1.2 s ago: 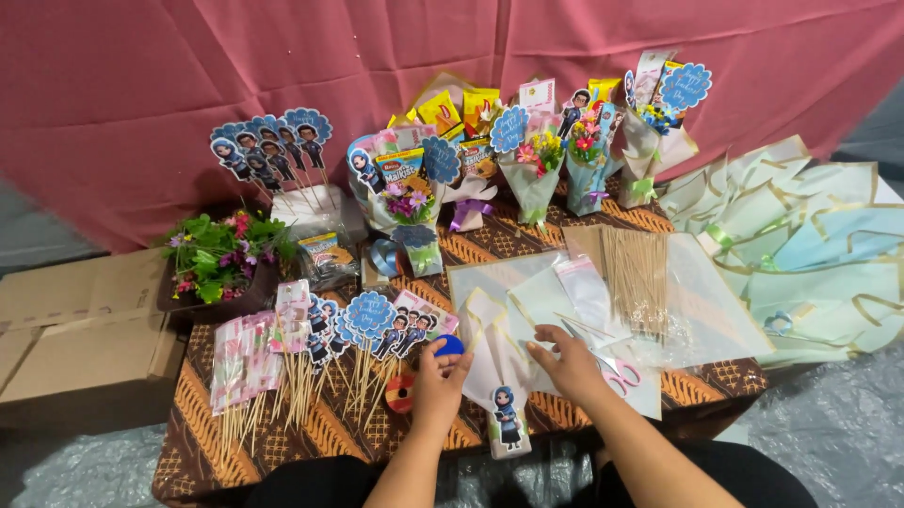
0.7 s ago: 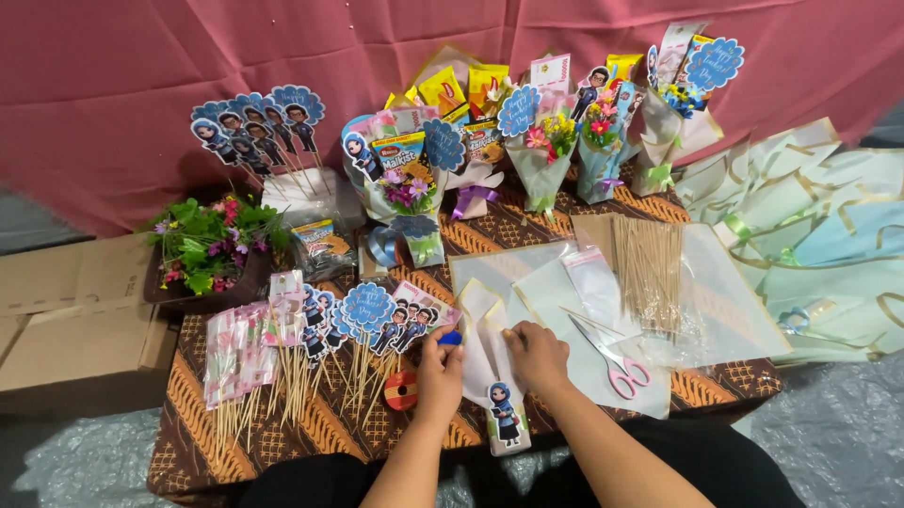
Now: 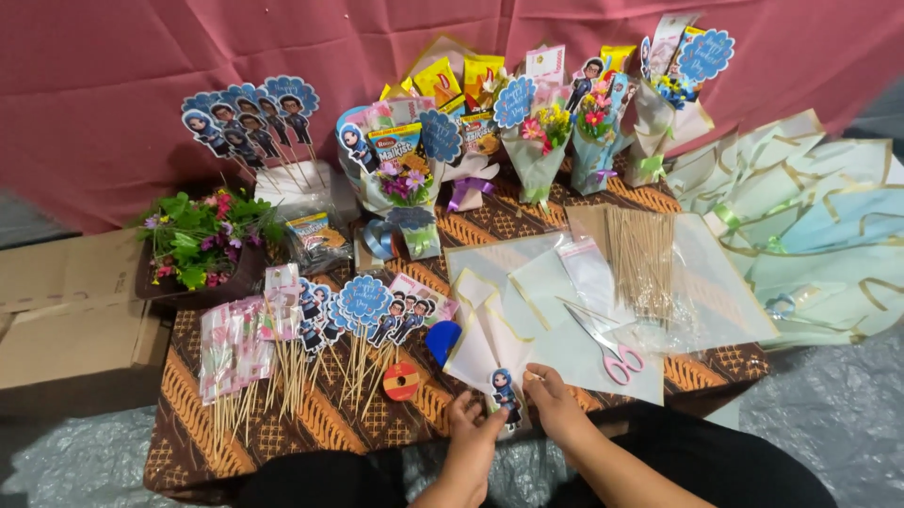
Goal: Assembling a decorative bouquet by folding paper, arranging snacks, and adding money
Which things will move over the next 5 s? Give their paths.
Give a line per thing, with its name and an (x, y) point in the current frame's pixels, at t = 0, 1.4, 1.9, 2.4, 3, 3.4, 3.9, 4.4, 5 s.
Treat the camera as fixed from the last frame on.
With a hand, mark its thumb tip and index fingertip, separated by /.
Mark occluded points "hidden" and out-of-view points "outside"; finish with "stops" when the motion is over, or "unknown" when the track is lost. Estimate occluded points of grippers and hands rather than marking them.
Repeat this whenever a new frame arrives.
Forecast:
white gold-edged paper bouquet wrapper with cartoon sticker: (489, 353) (486, 326) (479, 326) (497, 338) (529, 361) (486, 340) (495, 353) (115, 345) (257, 294)
left hand: (499, 416)/(468, 399) (491, 401)/(485, 379) (495, 403)/(493, 388) (494, 418)/(485, 379) (498, 425)/(480, 379) (478, 411)/(465, 359) (477, 416)/(467, 365) (196, 348)/(194, 341) (307, 333)/(308, 319)
right hand: (532, 380)/(524, 373) (520, 415)/(511, 380) (516, 420)/(508, 380) (528, 403)/(517, 363) (561, 343)/(574, 349) (581, 348)/(567, 311) (552, 339)/(556, 345) (539, 315)/(529, 324) (443, 380)/(436, 352)

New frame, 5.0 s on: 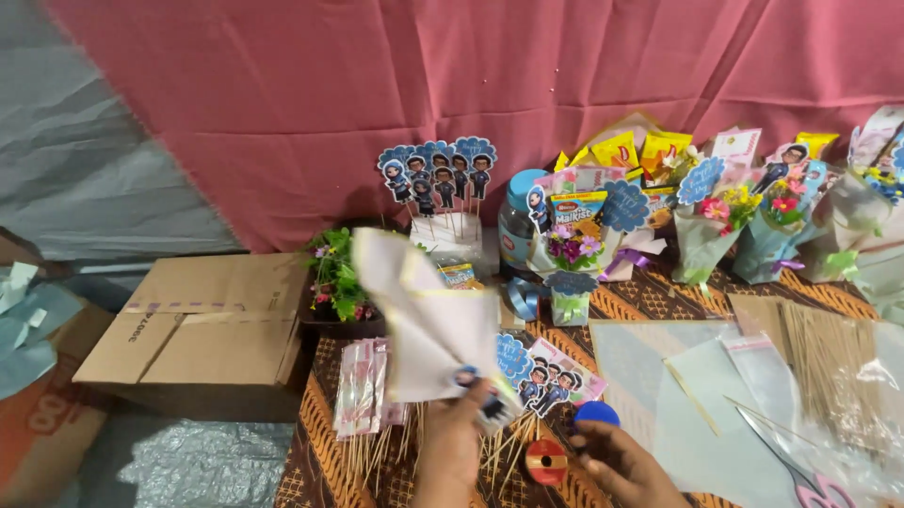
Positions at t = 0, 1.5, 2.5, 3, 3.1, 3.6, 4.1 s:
white gold-edged paper bouquet wrapper with cartoon sticker: (435, 336) (213, 454) (206, 463) (196, 475) (202, 459) (206, 406) (204, 410)
pink banknote on a skewer: hidden hidden (254, 415) (236, 423) (261, 405) (252, 463) (248, 465)
left hand: (480, 385)/(469, 368) (290, 422)/(314, 412) (282, 447)/(262, 442) (268, 460)/(255, 446) (265, 462)/(271, 416) (278, 447)/(278, 432) (272, 456)/(271, 450)
right hand: (593, 464)/(580, 428) (408, 361)/(414, 363) (390, 390)/(414, 399) (395, 388)/(412, 394) (394, 394)/(412, 397) (391, 390)/(408, 387) (392, 389)/(402, 395)

